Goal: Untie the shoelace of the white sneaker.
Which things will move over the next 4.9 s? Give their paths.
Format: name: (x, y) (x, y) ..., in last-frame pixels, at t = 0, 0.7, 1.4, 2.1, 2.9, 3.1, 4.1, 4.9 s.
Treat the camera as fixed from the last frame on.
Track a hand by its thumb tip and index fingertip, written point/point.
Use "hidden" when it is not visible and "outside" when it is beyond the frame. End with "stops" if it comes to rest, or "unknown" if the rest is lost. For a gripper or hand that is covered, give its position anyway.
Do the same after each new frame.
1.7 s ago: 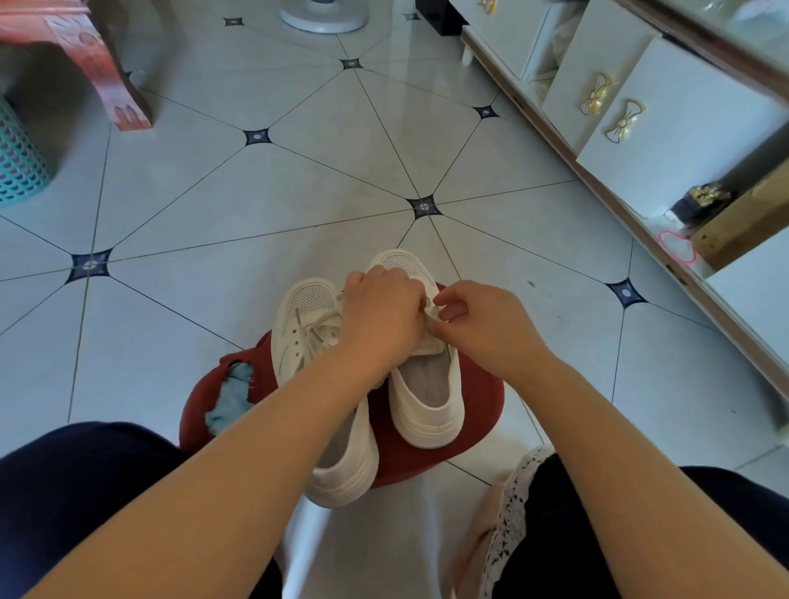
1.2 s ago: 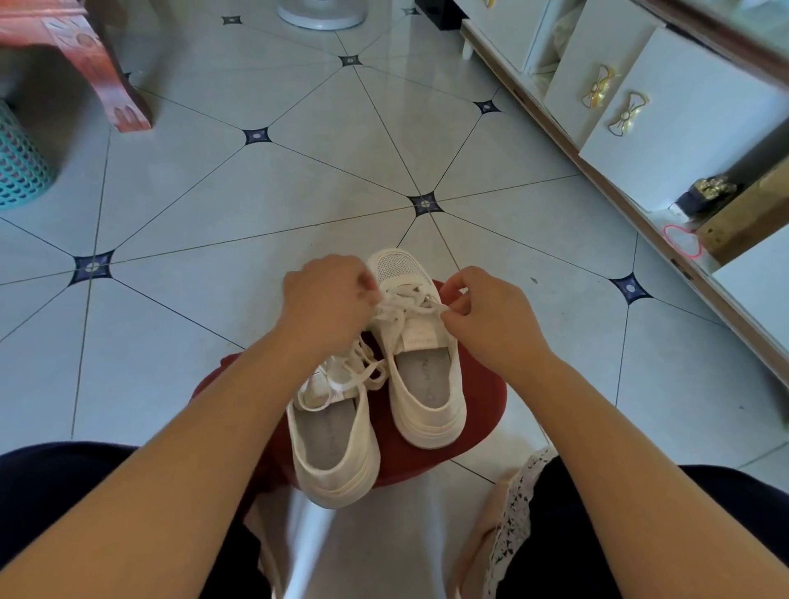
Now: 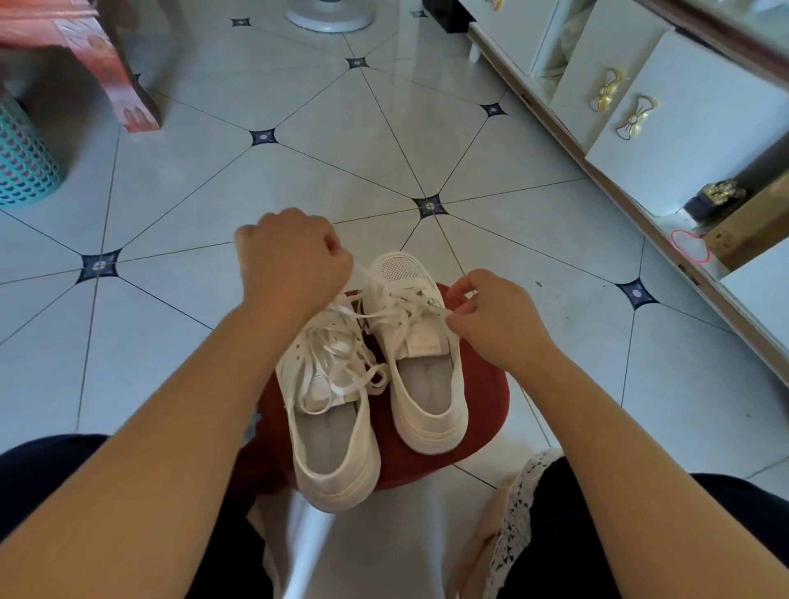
white shoelace: (392, 304) (419, 309) (403, 307) (427, 307) (403, 304) (438, 295) (426, 301) (409, 307)
left hand: (328, 246)/(335, 248) (411, 328)/(418, 287) (363, 308)/(360, 294) (392, 310)/(390, 317) (398, 311)/(397, 316) (392, 311)/(390, 317) (410, 312)/(416, 295) (378, 291)/(386, 292)
right hand: (454, 314)/(446, 296) (451, 314)/(441, 296) (456, 314)/(441, 296) (479, 295)/(467, 294) (405, 309)/(407, 298) (499, 256)/(491, 258) (419, 307)/(431, 292) (452, 316)/(444, 294)

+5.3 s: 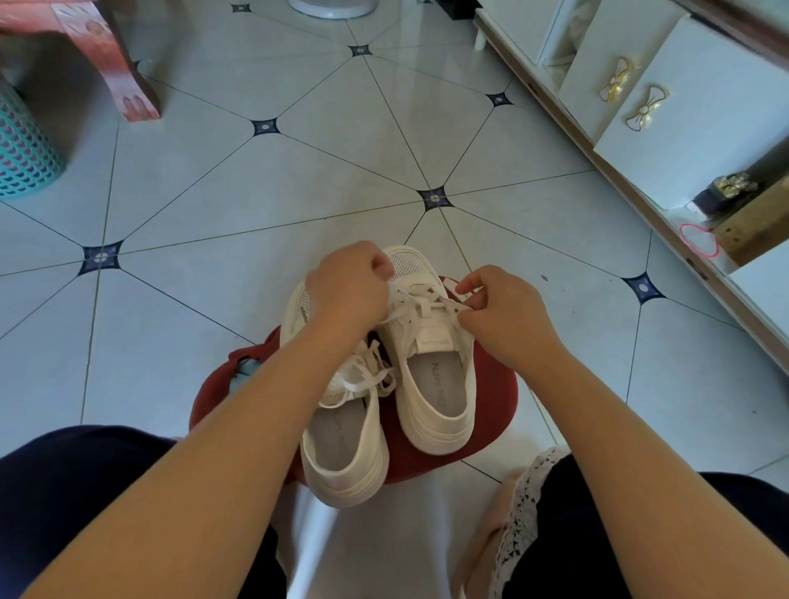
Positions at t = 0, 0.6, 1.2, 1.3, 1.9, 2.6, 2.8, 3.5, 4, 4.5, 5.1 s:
white shoelace: (413, 303) (413, 300) (428, 300) (434, 304) (432, 305) (420, 299) (388, 303) (399, 306) (380, 290) (424, 304) (377, 299)
left hand: (377, 257)/(389, 266) (381, 254)/(377, 262) (433, 302)/(417, 280) (432, 301)/(418, 293) (413, 290)/(417, 296) (410, 279)/(403, 288) (333, 245)/(342, 253) (395, 259)/(389, 261) (327, 232)/(346, 235) (390, 288)/(405, 288) (316, 210)/(329, 212)

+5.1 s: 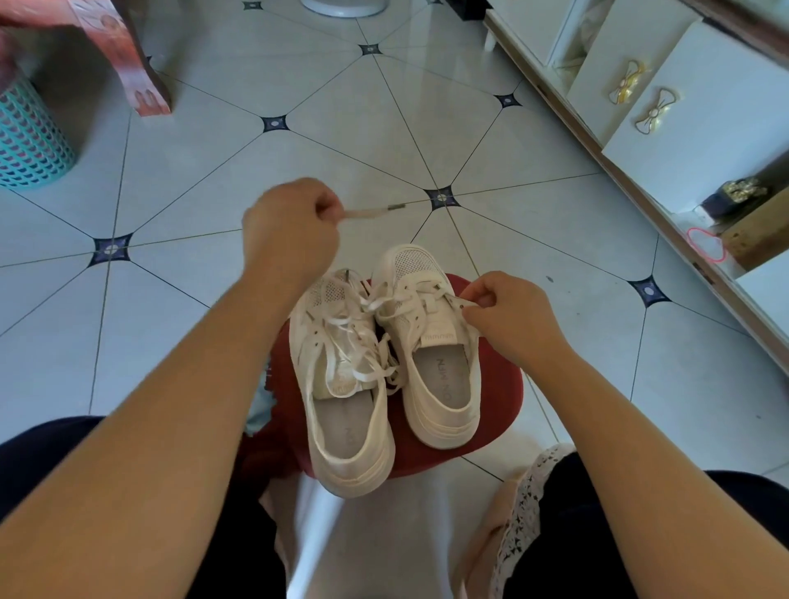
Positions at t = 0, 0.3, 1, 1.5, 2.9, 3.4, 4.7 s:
white shoelace: (387, 294) (428, 297) (426, 295) (427, 303) (429, 299) (460, 291) (484, 279)
left hand: (329, 204)/(341, 206) (416, 284)/(410, 250) (403, 297)/(404, 301) (406, 300)/(414, 294) (403, 297)/(411, 299) (398, 299)/(408, 298) (397, 300)/(403, 297)
right hand: (465, 302)/(458, 299) (461, 305)/(456, 297) (445, 285)/(439, 288) (443, 292)/(439, 288) (447, 292)/(451, 293) (531, 258)/(520, 259) (569, 217)/(551, 215)

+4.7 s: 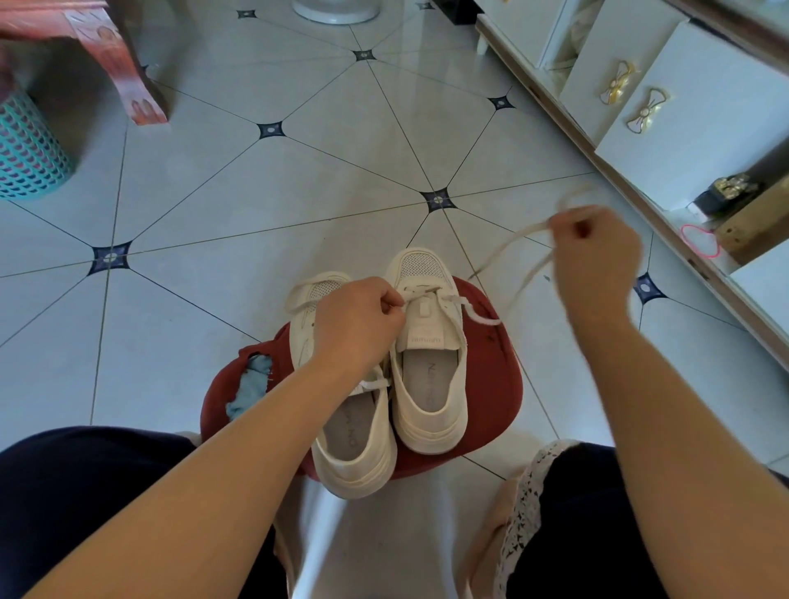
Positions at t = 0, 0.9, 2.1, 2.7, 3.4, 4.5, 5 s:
white shoelace: (481, 278) (427, 290) (419, 292) (411, 288) (379, 280) (315, 287) (304, 288)
left hand: (396, 300)/(402, 298) (403, 270)/(403, 252) (383, 261)/(392, 270) (378, 243)/(378, 252) (321, 249)/(326, 247) (422, 265)/(413, 272) (430, 274)/(412, 268)
right hand: (563, 215)/(545, 214) (451, 291)/(458, 277) (459, 294)/(450, 290) (461, 294)/(450, 291) (461, 294)/(450, 289) (454, 292)/(445, 289) (443, 282)/(437, 277)

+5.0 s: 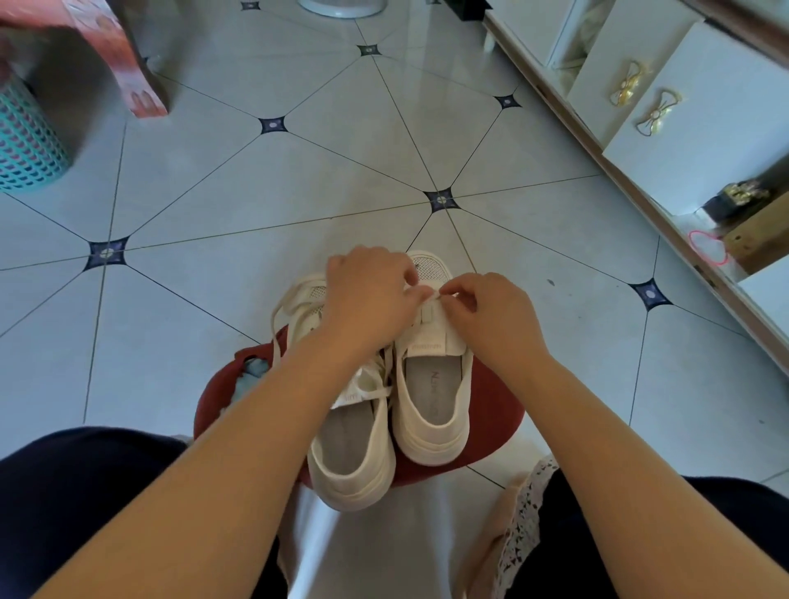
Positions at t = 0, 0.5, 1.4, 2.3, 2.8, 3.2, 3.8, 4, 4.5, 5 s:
white shoelace: (302, 294) (433, 293) (447, 293) (420, 299) (430, 303) (461, 277) (434, 297) (541, 242) (453, 300) (472, 289)
left hand: (433, 281)/(414, 275) (397, 293)/(407, 289) (403, 295)/(410, 296) (409, 299)/(420, 298) (407, 295)/(414, 297) (398, 296)/(408, 297) (407, 297)/(416, 300) (389, 298)/(400, 300) (424, 296)/(419, 290) (393, 290)/(397, 299)
right hand: (446, 290)/(440, 284) (460, 279)/(450, 284) (472, 278)/(470, 268) (422, 292)/(427, 298) (413, 305)/(424, 299) (516, 241)/(515, 258) (430, 294)/(438, 311) (543, 238)/(548, 248) (455, 292)/(456, 290) (475, 285)/(477, 286)

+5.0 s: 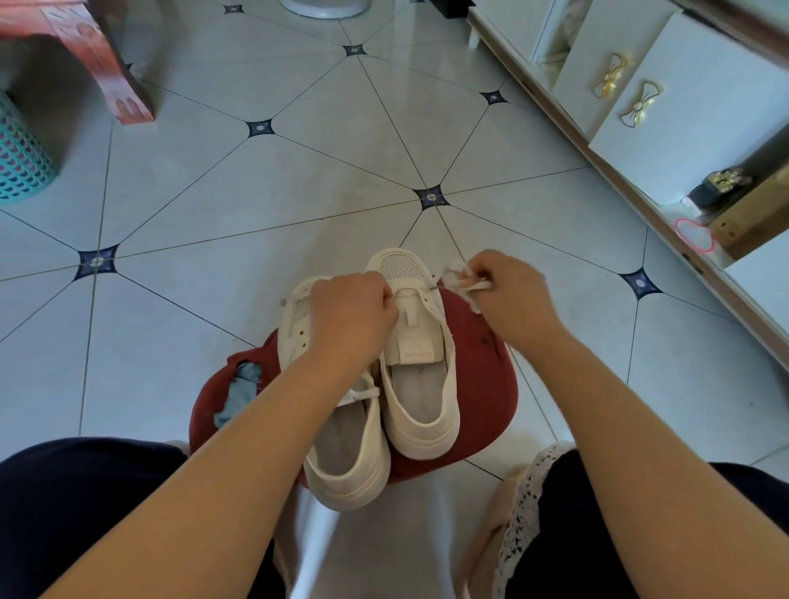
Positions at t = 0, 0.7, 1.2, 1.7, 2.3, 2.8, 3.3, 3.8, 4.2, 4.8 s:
white shoelace: (461, 283) (497, 264) (426, 278) (420, 289) (423, 283) (455, 275) (459, 292) (427, 282) (448, 277) (423, 286)
left hand: (382, 287)/(387, 295) (372, 288)/(377, 298) (385, 287)/(390, 296) (388, 288)/(391, 298) (388, 288)/(390, 299) (383, 289)/(389, 299) (385, 293)/(387, 286) (394, 292)/(393, 278) stops
right hand: (464, 279)/(465, 280) (530, 254)/(526, 262) (442, 278)/(439, 279) (420, 288)/(427, 293) (414, 288)/(422, 285) (447, 280)/(449, 281) (486, 283)/(480, 272) (407, 284)/(421, 286) (456, 270)/(463, 279) (430, 281)/(435, 280)

